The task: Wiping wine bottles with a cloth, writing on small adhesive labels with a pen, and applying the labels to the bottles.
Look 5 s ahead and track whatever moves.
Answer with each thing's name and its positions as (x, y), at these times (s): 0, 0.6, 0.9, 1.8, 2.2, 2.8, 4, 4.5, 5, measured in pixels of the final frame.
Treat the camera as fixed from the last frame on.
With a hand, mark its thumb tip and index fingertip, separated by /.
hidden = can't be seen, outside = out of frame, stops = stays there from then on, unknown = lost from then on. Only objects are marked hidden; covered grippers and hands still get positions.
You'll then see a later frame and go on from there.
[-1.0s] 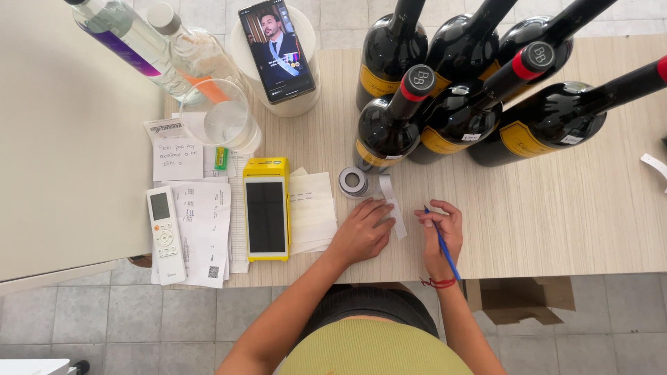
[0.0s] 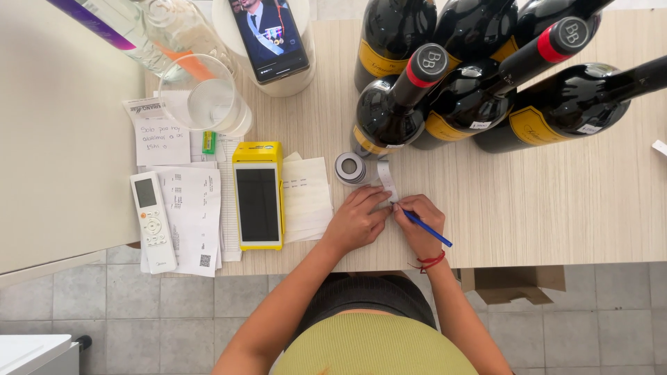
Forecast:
blue pen: (425, 227) (424, 226) (425, 227) (425, 227) (426, 228) (425, 227) (443, 224) (420, 178) (420, 183)
left hand: (385, 214)/(391, 210) (385, 213)/(390, 211) (386, 214)/(391, 210) (385, 212)/(392, 210) (385, 213)/(392, 209) (385, 213)/(392, 210) (385, 213)/(391, 209) (385, 213)/(391, 210) (376, 199)/(380, 193)
right hand: (395, 202)/(398, 210) (394, 201)/(398, 209) (394, 201)/(398, 210) (396, 201)/(400, 209) (396, 201)/(401, 210) (398, 201)/(402, 209) (415, 199)/(416, 209) (407, 207)/(411, 195) (397, 208)/(398, 199)

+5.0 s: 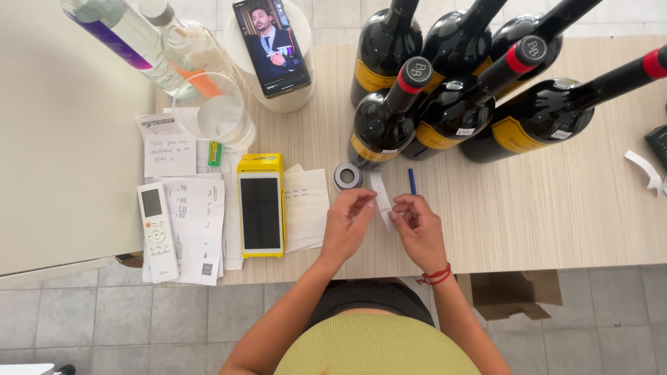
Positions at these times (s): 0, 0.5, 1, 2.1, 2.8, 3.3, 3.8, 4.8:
white strip of adhesive labels: (381, 200) (373, 199) (372, 199) (359, 191) (348, 173) (344, 179) stops
small white adhesive label: hidden hidden (375, 209) (390, 192) (659, 151) outside outside outside
dark wine bottle with yellow label: (535, 120) (535, 120) (535, 120) (535, 120) (535, 120) (549, 120) (626, 71) outside
dark wine bottle with yellow label: (453, 116) (453, 116) (453, 116) (453, 116) (453, 116) (453, 116) (460, 117) (577, 131)
left hand: (372, 204)/(376, 197) (372, 201)/(375, 192) (374, 205)/(371, 196) (356, 199)/(355, 191) (370, 197)/(373, 197) (457, 190)/(459, 188) (507, 122)/(477, 81) (642, 132)/(629, 97)
right hand: (392, 212)/(393, 205) (382, 209)/(377, 199) (381, 211)/(375, 208) (401, 200)/(397, 198) (555, 160)/(644, 153) (579, 103)/outside outside outside

